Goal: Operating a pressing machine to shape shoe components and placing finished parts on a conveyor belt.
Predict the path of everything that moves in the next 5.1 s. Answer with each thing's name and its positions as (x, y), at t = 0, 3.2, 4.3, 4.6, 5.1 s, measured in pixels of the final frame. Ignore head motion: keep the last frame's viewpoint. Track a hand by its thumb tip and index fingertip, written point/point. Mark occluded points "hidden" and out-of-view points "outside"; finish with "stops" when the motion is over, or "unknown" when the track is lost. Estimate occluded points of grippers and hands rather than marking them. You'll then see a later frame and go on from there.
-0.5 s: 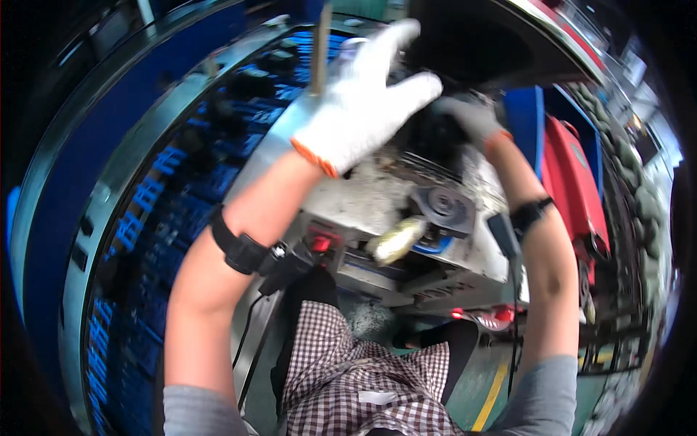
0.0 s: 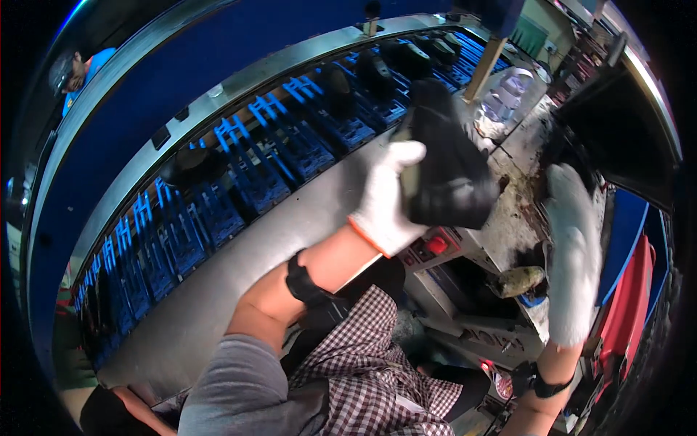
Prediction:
red press lid with black handle: (621, 120) (626, 172) (576, 192) stops
metal latch lever with taped handle: hidden (606, 405) (592, 406) (583, 413) (578, 412)
right hand: (562, 229)/(554, 180) (540, 325)/(531, 315) (593, 404)/(598, 399) (565, 422)/(577, 411) (597, 335)/(620, 321)

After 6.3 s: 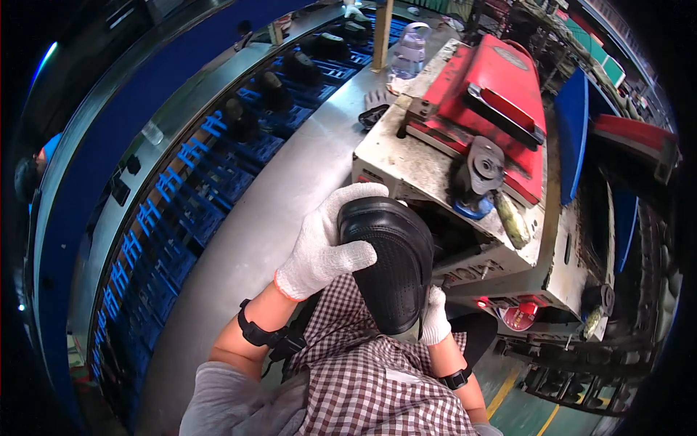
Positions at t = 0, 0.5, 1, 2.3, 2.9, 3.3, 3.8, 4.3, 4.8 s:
black shoe on a green last: (389, 262) (367, 274) (370, 285) (361, 283) (362, 281) (346, 268) (270, 185) (230, 138) (230, 138)
left hand: (381, 259)/(379, 189) (332, 251)/(335, 206) (335, 251)/(326, 217) (318, 232)/(329, 208) (319, 231)/(329, 212) (293, 215)/(300, 200) (251, 175)/(262, 169) (244, 142)/(215, 141) (139, 223)/(131, 235)
right hand: (421, 292)/(398, 274) (417, 295)/(397, 281) (420, 305)/(401, 294) (395, 327)/(392, 293) (398, 321)/(389, 293) (388, 300)/(374, 272) (352, 256)/(344, 228) (397, 262)/(389, 250) (410, 268)/(403, 260)

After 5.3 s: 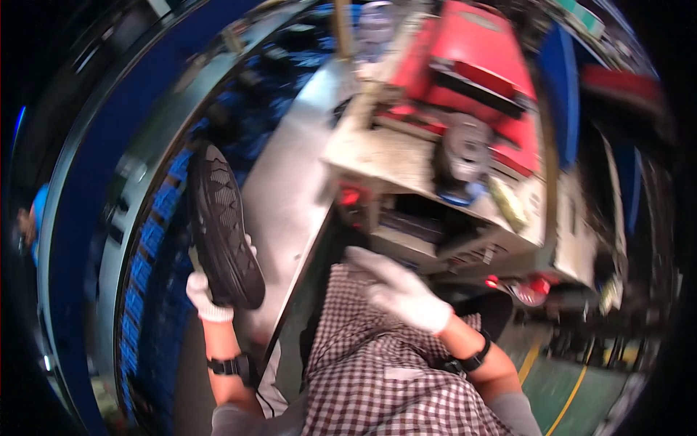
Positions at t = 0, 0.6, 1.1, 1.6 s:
black shoe on a green last: (224, 227) (630, 200) (607, 183) (629, 199)
red press lid with black handle: (623, 98) (623, 98) (639, 121) (634, 150)
left hand: (208, 278)/(227, 227) (656, 140)/(610, 51) unknown
right hand: (369, 299)/(359, 250) (646, 214)/(640, 183) (598, 188)/(606, 161) (602, 282)/(615, 257)

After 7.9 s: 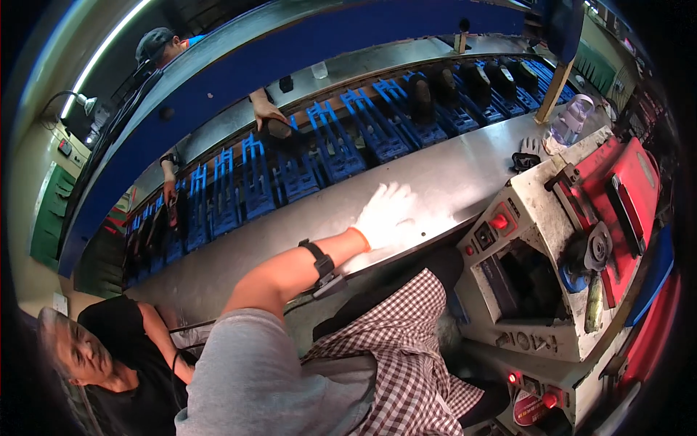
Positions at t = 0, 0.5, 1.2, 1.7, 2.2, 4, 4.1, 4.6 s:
black shoe on a green last: hidden hidden hidden hidden hidden (442, 115) (432, 112) (394, 101)
black shoe on a green last: (281, 133) (281, 133) (293, 144) (395, 176) (402, 167) stops
metal latch lever with taped handle: (596, 275) (596, 275) (596, 275) (596, 275) (596, 279) (577, 251) stops
left hand: (409, 228)/(414, 201) (385, 205)/(379, 182) (285, 120)/(294, 128) (367, 190)/(363, 153) (574, 196)/(598, 167) (446, 101)/(452, 105) (436, 97)/(441, 100) (406, 132)/(382, 116)

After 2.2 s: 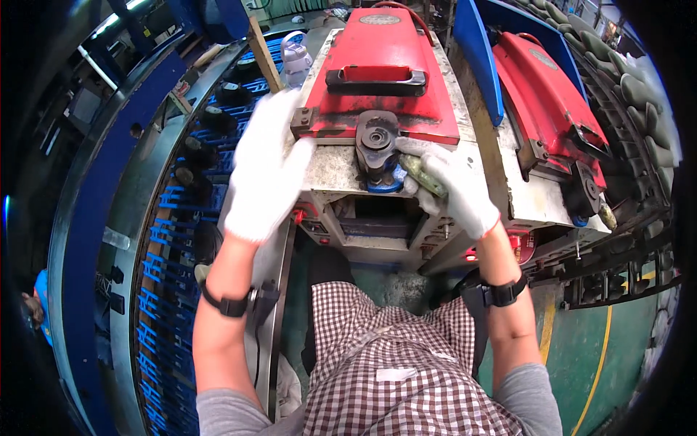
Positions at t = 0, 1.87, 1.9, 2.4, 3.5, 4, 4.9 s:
black shoe on a green last: hidden (176, 205) (175, 207) (152, 214) stops
black shoe on a green last: (207, 251) (207, 251) (207, 251) (207, 251) (376, 81) (374, 82) hidden
metal latch lever with taped handle: (401, 158) (355, 169) stops
left hand: (302, 142)/(295, 96) (183, 187)/(192, 181) (179, 189)/(186, 184) (195, 230)/(177, 233) (239, 14)/outside outside (404, 103)/(386, 100)
right hand: (428, 157)/(401, 148) (413, 140)/(406, 100) (427, 136)/(424, 100) (487, 173)/(489, 147) (380, 48)/(364, 48) (346, 73)/(375, 56) (355, 221)/(336, 219)

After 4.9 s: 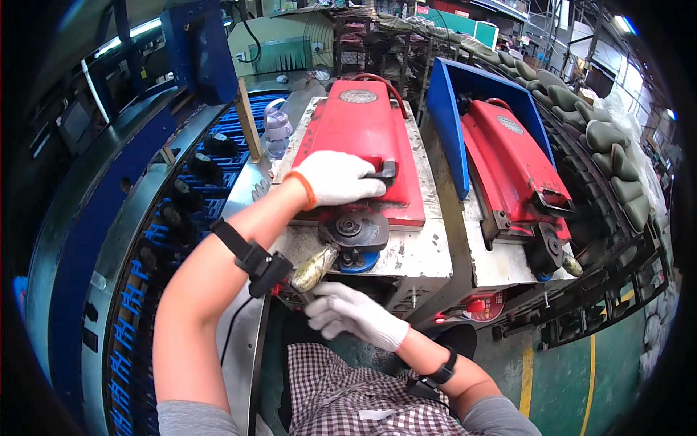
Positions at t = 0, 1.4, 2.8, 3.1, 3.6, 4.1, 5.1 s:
black shoe on a green last: hidden hidden (322, 279) (212, 309) (140, 289) stops
red press lid with black handle: (514, 169) (539, 159) (488, 99) stops
metal latch lever with taped handle: (332, 251) (332, 251) (332, 251) (332, 251) (395, 234) (389, 226) (376, 234)
metal latch lever with taped handle: (561, 256) (547, 269) stops
left hand: (381, 189)/(364, 183) (521, 208)/(553, 191) (268, 293)/(321, 250) (224, 321)/(235, 297) (145, 286)/(127, 290) (241, 319)/(221, 300) (235, 315)/(220, 300)
right hand: (333, 298)/(314, 293) (559, 246)/(557, 237) (415, 282)/(363, 269) (338, 303)/(325, 276) (422, 258)/(417, 239) (394, 242)/(389, 216) (378, 251)/(380, 222)

